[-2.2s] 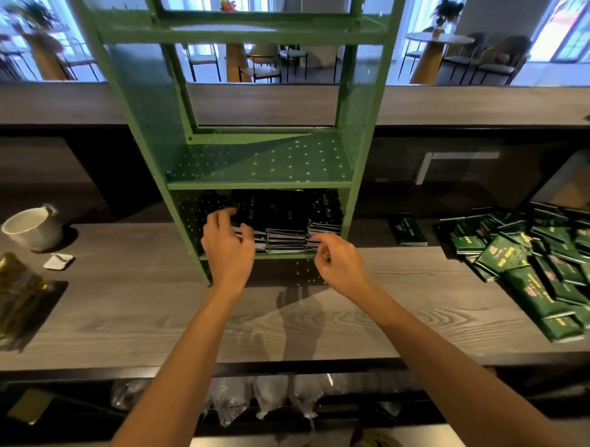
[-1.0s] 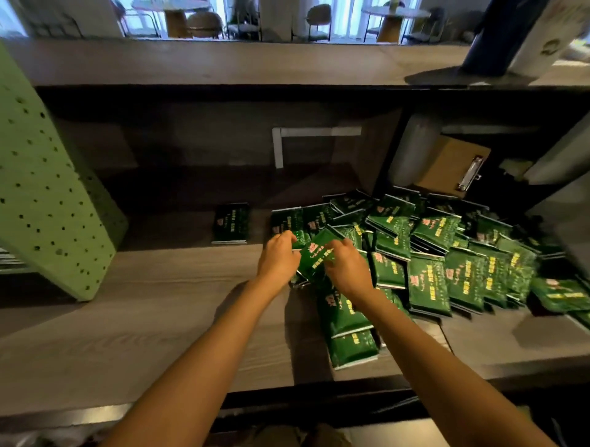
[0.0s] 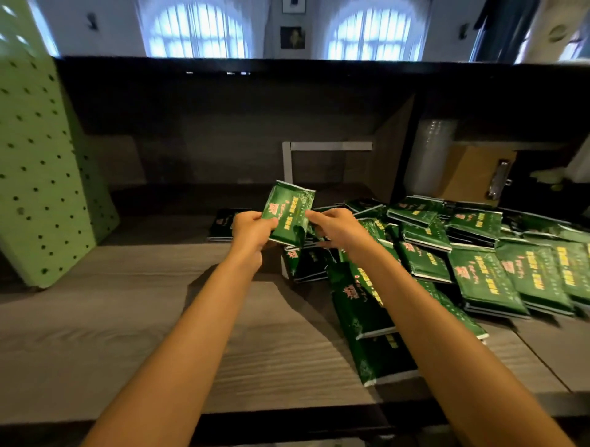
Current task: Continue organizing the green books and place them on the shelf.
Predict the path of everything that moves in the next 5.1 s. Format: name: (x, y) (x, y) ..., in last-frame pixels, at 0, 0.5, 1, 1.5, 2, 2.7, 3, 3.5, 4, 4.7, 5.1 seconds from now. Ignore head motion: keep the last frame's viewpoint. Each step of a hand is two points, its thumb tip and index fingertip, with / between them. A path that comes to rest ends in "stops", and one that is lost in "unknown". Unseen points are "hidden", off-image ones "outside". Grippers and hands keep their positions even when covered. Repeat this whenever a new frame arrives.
stack of green packets: hidden hidden hidden hidden (310, 216) (332, 211) (332, 211) (305, 213) (308, 219) (311, 218) (315, 216)
green packet: (288, 213) (335, 213) (328, 215) (325, 215) hidden hidden hidden hidden hidden hidden hidden
green packet: (293, 222) (294, 222) (280, 236) (270, 209) (305, 216) hidden hidden hidden hidden hidden hidden
green packet: hidden hidden hidden hidden hidden (281, 239) (272, 233) (297, 212) hidden hidden hidden
green packet: (224, 224) (224, 224) (224, 224) (224, 224) (224, 224) (224, 224) (224, 224) (224, 224) (232, 219) (258, 247) (256, 230)
left hand: (276, 222)/(280, 220) (274, 218)/(276, 203) (282, 238)/(260, 225) (263, 209)/(268, 203) (293, 222)/(298, 209) (286, 242)/(267, 234) (272, 228)/(250, 210) (287, 215)/(270, 199) (246, 226)/(239, 211) (262, 249)/(237, 228) (255, 230)/(251, 227)
right hand: (302, 210)/(310, 224) (339, 217)/(344, 220) (336, 214)/(343, 205) (335, 221)/(335, 217) (310, 218)/(313, 212) (331, 211)/(346, 204) (331, 213)/(348, 206) (324, 203)/(323, 204) (311, 217)/(319, 212) (314, 215)/(324, 211) (317, 212)/(329, 207)

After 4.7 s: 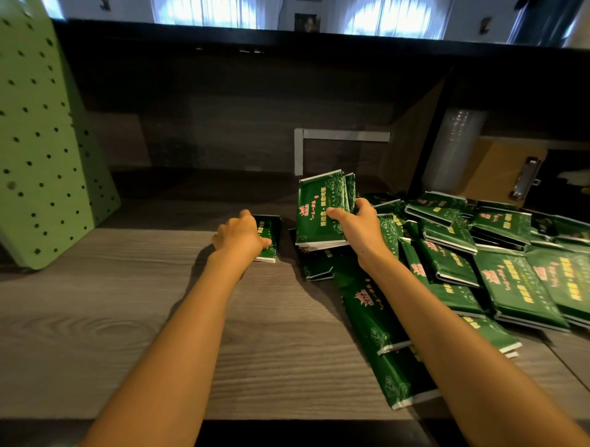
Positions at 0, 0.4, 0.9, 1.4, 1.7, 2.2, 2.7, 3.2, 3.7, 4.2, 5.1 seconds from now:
stack of green packets: (324, 210) (328, 207) (308, 207) (347, 200) (349, 200) (346, 201) (318, 206) (318, 208) (368, 200) (391, 219) (322, 220)
green packet: (265, 238) (265, 219) (309, 204) hidden hidden hidden hidden hidden hidden hidden hidden
green packet: (316, 264) (316, 264) (316, 264) (316, 264) (311, 253) (273, 212) (304, 205) hidden hidden hidden hidden
green packet: (374, 312) (374, 312) (374, 312) (374, 312) (374, 312) (374, 312) (374, 312) (374, 312) (374, 312) (364, 285) (323, 222)
left hand: (270, 241)/(244, 217) (263, 219)/(258, 216) (294, 196)/(283, 195) (299, 223)/(268, 218) (315, 252)/(282, 213) (261, 201)/(257, 202) (302, 213)/(293, 191) (305, 211)/(297, 184) (353, 264)/(344, 250) (340, 281)/(319, 243) (301, 198)/(292, 195)
right hand: (328, 206)/(339, 203) (331, 203)/(343, 199) (330, 193)/(325, 197) (353, 196)/(369, 189) (354, 198)/(372, 192) (350, 199)/(370, 191) (332, 203)/(338, 195) (322, 209)/(330, 203) (375, 199)/(400, 195) (399, 220)/(422, 213) (337, 196)/(337, 202)

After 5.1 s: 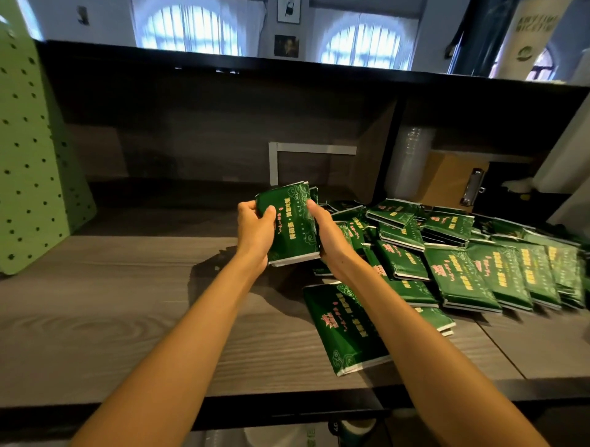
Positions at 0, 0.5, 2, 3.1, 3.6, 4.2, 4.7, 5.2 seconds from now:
stack of green packets: (289, 224) (340, 210) (287, 238) (339, 214) (333, 220) (323, 221) (354, 214) (345, 218)
green packet: (346, 327) (346, 327) (278, 245) hidden hidden hidden hidden hidden
green packet: hidden hidden hidden (290, 227) (297, 208) (319, 219) hidden hidden
green packet: hidden hidden hidden hidden hidden hidden (312, 217) (294, 222)
left hand: (270, 204)/(262, 201) (326, 258)/(307, 252) (238, 202)/(233, 200) (286, 235)/(273, 227) (285, 211)/(290, 209) (303, 219)/(315, 219) (307, 238)/(311, 219) (293, 236)/(288, 247)
right hand: (301, 202)/(304, 208) (338, 207)/(346, 205) (291, 219)/(301, 214) (333, 212)/(363, 209) (321, 215)/(354, 211) (318, 217)/(340, 215) (355, 203)/(372, 213) (348, 209)/(369, 216)

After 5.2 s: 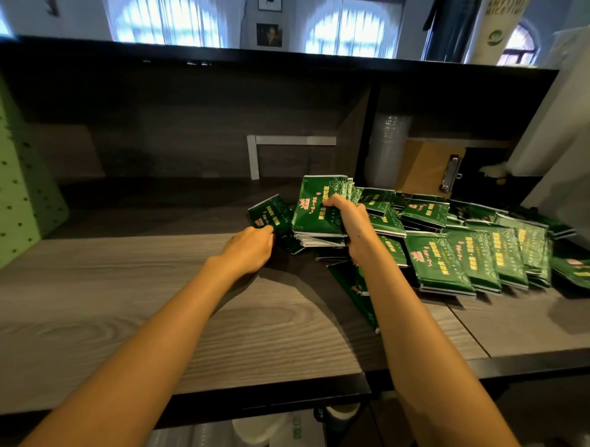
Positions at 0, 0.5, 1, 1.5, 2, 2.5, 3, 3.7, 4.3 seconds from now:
stack of green packets: (322, 209) (316, 212) (310, 213) (289, 215) (262, 228) (227, 260) (236, 262) (236, 275) (237, 261)
green packet: (271, 216) (252, 238) (234, 209) (273, 215) hidden hidden hidden hidden hidden
left hand: (270, 230)/(266, 241) (256, 242)/(219, 216) (233, 204)/(237, 207) (264, 204)/(257, 208) (255, 211)/(267, 213) (209, 253)/(209, 193) (194, 196)/(201, 178) (279, 241)/(267, 194) (168, 202)/(237, 212)
right hand: (323, 200)/(346, 206) (317, 201)/(341, 204) (309, 203)/(332, 202) (294, 207)/(320, 197) (260, 243)/(285, 202) (246, 285)/(253, 226) (238, 286)/(259, 221) (222, 293)/(262, 228) (230, 296)/(254, 226)

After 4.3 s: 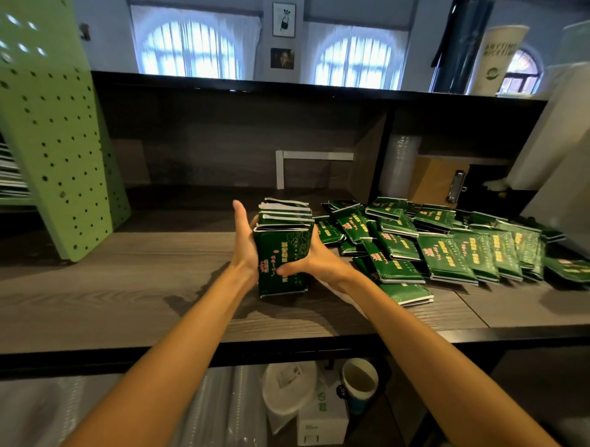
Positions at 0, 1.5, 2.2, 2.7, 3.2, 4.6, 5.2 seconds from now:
stack of green packets: (283, 249) (224, 145) outside outside outside outside outside
left hand: (236, 199)/(283, 210) (222, 83)/(218, 127) outside outside outside outside (239, 140)/(241, 150)
right hand: (278, 276)/(294, 223) (233, 98)/(230, 125) outside (1, 13)/(15, 22) (14, 33)/(25, 42) (41, 55)/(62, 62) (288, 189)/(295, 192)

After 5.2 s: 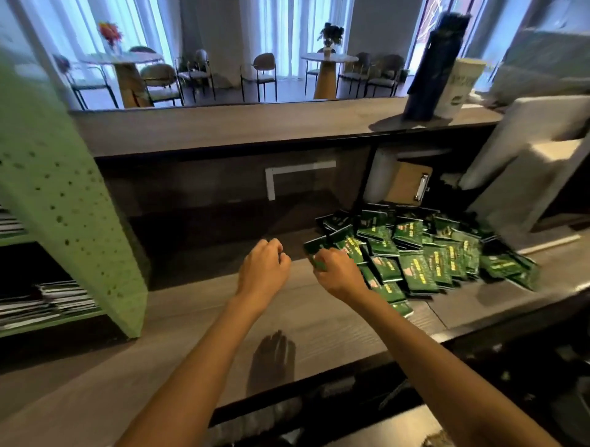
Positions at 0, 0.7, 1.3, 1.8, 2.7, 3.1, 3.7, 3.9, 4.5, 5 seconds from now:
green packet: (316, 251) (316, 251) (317, 262) (306, 257) (299, 260) (313, 260) (304, 263) (296, 265) (291, 261) (305, 264)
green packet: (348, 244) (348, 244) (344, 249) (331, 250) (333, 243) (320, 258) hidden hidden hidden hidden
green packet: hidden hidden hidden hidden hidden (350, 271) (341, 266) (332, 271) (331, 262) (318, 261)
left hand: (282, 247)/(280, 247) (314, 261)/(313, 258) (310, 262)/(313, 264) (302, 258)/(284, 249) (296, 261)/(292, 251) (309, 252)/(308, 247) (300, 260)/(293, 254) (292, 261)/(287, 256) (286, 259)/(279, 253) (295, 255)/(293, 252)
right hand: (318, 268)/(319, 262) (346, 268)/(340, 259) (343, 252)/(335, 242) (331, 259)/(334, 243) (342, 239)/(348, 228) (326, 256)/(328, 257) (342, 257)/(336, 252) (331, 263)/(320, 249) (326, 256)/(332, 254) (322, 259)/(324, 251)

